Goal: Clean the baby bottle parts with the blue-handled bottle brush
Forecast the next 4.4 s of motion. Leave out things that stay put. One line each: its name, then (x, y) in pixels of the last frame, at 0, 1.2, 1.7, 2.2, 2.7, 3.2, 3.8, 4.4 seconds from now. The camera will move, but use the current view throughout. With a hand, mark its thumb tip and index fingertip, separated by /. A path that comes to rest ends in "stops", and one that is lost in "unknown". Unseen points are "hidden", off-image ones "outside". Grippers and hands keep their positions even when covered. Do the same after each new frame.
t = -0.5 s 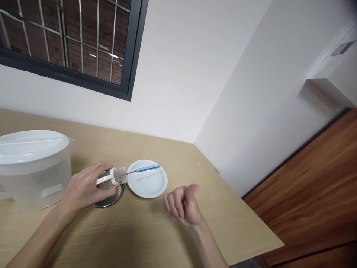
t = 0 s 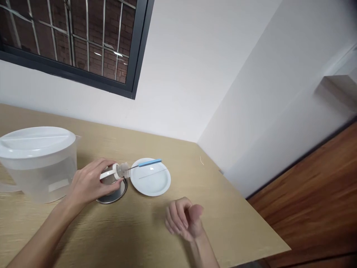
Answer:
clear baby bottle with white handles: (110, 175) (115, 188) (117, 192) (118, 193) (116, 189) (121, 204) (119, 190) (118, 193)
blue-handled bottle brush: (137, 166) (143, 185) (148, 192) (153, 194) (155, 193) (161, 195) (164, 189) (160, 194)
left hand: (115, 176)/(114, 165) (122, 194)/(125, 180) (123, 198)/(131, 184) (123, 200)/(131, 187) (124, 194)/(128, 181) (125, 211)/(136, 194) (126, 194)/(131, 180) (125, 197)/(132, 183)
right hand: (197, 206)/(184, 221) (157, 188)/(149, 183) (158, 196)/(157, 197) (165, 199)/(165, 197) (164, 198)/(167, 200) (173, 195)/(174, 194) (184, 199)/(186, 198) (182, 202)/(172, 195)

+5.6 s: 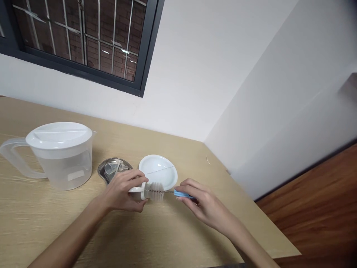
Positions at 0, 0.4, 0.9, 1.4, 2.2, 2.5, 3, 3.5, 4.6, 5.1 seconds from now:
clear baby bottle with white handles: (135, 191) (135, 191) (135, 190) (134, 190) (132, 187) (131, 185) (130, 187) (132, 179) (129, 181) (129, 189)
blue-handled bottle brush: (169, 191) (166, 191) (166, 190) (166, 189) (165, 185) (161, 184) (160, 181) (160, 176) (162, 177) (163, 181)
left hand: (142, 197)/(149, 185) (141, 195)/(148, 184) (142, 194)/(148, 182) (140, 194)/(147, 183) (138, 191)/(145, 179) (136, 186)/(142, 177) (135, 192)/(143, 179) (137, 182)/(142, 174) (135, 185)/(141, 174) (133, 195)/(144, 182)
right hand: (182, 196)/(172, 192) (177, 195)/(170, 191) (178, 190)/(177, 194) (187, 197)/(179, 191) (182, 196)/(183, 178) (169, 189)/(170, 187) (165, 180)/(172, 182) (168, 168)/(172, 177) (172, 169)/(174, 179) (172, 170)/(176, 181)

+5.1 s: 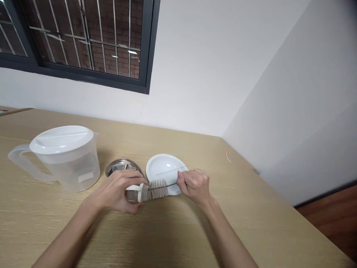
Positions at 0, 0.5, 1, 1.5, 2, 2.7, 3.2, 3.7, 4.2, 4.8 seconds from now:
clear baby bottle with white handles: (132, 194) (134, 183) (132, 190) (134, 185) (133, 183) (136, 190) (137, 188) (134, 184) (130, 183) (129, 183)
blue-handled bottle brush: (171, 185) (171, 182) (172, 184) (173, 185) (174, 183) (175, 184) (176, 187) (172, 182) (167, 180) (165, 178)
left hand: (137, 200)/(148, 186) (140, 189)/(145, 177) (138, 196)/(147, 183) (139, 191)/(146, 179) (141, 190)/(147, 178) (141, 193)/(150, 182) (142, 195)/(149, 183) (140, 191)/(146, 179) (137, 189)/(142, 178) (135, 188)/(141, 177)
right hand: (180, 172)/(186, 185) (183, 173)/(190, 187) (183, 172)/(188, 186) (185, 176)/(191, 189) (188, 173)/(192, 187) (186, 172)/(191, 187) (188, 176)/(195, 190) (183, 177)/(185, 181) (179, 183)/(179, 178) (184, 182)/(183, 173)

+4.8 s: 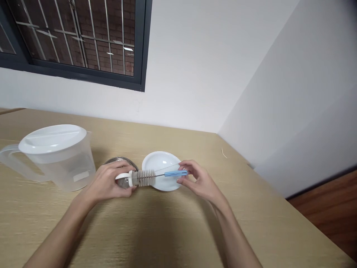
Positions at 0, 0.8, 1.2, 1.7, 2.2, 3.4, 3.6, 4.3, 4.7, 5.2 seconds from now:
clear baby bottle with white handles: (123, 180) (123, 179) (124, 179) (128, 184) (129, 189) (131, 189) (132, 184) (133, 192) (136, 189) (133, 190)
blue-handled bottle brush: (160, 175) (160, 173) (159, 173) (160, 181) (165, 186) (167, 185) (165, 184) (170, 185) stops
left hand: (130, 185)/(136, 174) (131, 184)/(136, 174) (130, 183)/(135, 172) (133, 188)/(139, 177) (134, 196)/(144, 183) (136, 197)/(144, 184) (137, 190)/(142, 180) (137, 196)/(147, 182) stops
right hand: (178, 178)/(178, 169) (186, 171)/(184, 167) (182, 167)/(182, 173) (167, 176)/(169, 181) (171, 181)/(173, 185) (175, 179)/(176, 184) (174, 179)/(177, 183) (176, 181)/(178, 185) stops

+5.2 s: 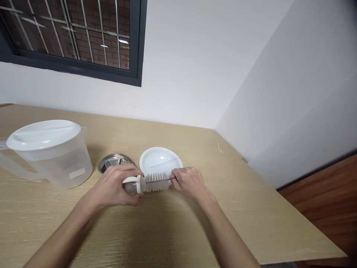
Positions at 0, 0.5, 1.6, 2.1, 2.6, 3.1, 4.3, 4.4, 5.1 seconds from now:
clear baby bottle with white handles: (131, 185) (133, 188) (133, 193) (135, 182) (129, 194) (134, 185) (127, 188) (127, 188) (122, 176)
blue-handled bottle brush: (168, 179) (168, 180) (173, 180) (172, 177) (173, 182) (172, 178) (171, 181) (170, 180) (160, 163)
left hand: (137, 192)/(145, 179) (135, 195)/(146, 183) (137, 197)/(148, 184) (141, 189)/(144, 178) (133, 207)/(145, 191) (139, 194)/(144, 181) (133, 197)/(141, 182) (133, 197)/(141, 182) (129, 182)/(134, 170)
right hand: (175, 175)/(177, 179) (175, 174)/(178, 178) (182, 174)/(185, 180) (181, 173)/(186, 180) (181, 176)/(185, 182) (182, 173)/(188, 180) (175, 183)/(185, 183) (174, 183)/(185, 182) (175, 158)/(174, 150)

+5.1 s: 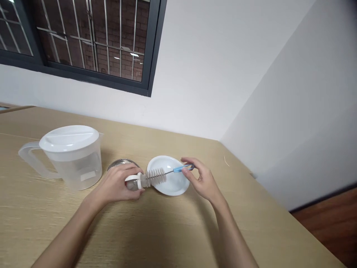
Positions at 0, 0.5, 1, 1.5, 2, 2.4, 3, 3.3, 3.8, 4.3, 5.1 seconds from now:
clear baby bottle with white handles: (133, 182) (132, 182) (134, 183) (131, 182) (133, 184) (133, 184) (136, 185) (139, 186) (139, 185) (140, 192) (141, 191)
blue-handled bottle brush: (170, 172) (169, 179) (170, 180) (168, 179) (169, 183) (167, 182) (167, 184) (168, 186) (171, 190) stops
left hand: (139, 189)/(144, 177) (137, 187)/(142, 177) (138, 189)/(144, 177) (138, 190)/(143, 176) (138, 191)/(144, 179) (138, 190)/(144, 177) (142, 188)/(147, 175) (145, 190)/(151, 176) (146, 190)/(150, 176) (145, 202)/(153, 190) (145, 199)/(150, 191)
right hand: (184, 168)/(183, 160) (180, 179)/(179, 175) (185, 178)/(182, 176) (191, 178)/(188, 173) (192, 175)/(196, 189) (190, 175)/(187, 174) (175, 182)/(176, 189) (172, 182)/(176, 191) (174, 184)/(181, 195) (177, 183)/(185, 195) (176, 180)/(187, 192)

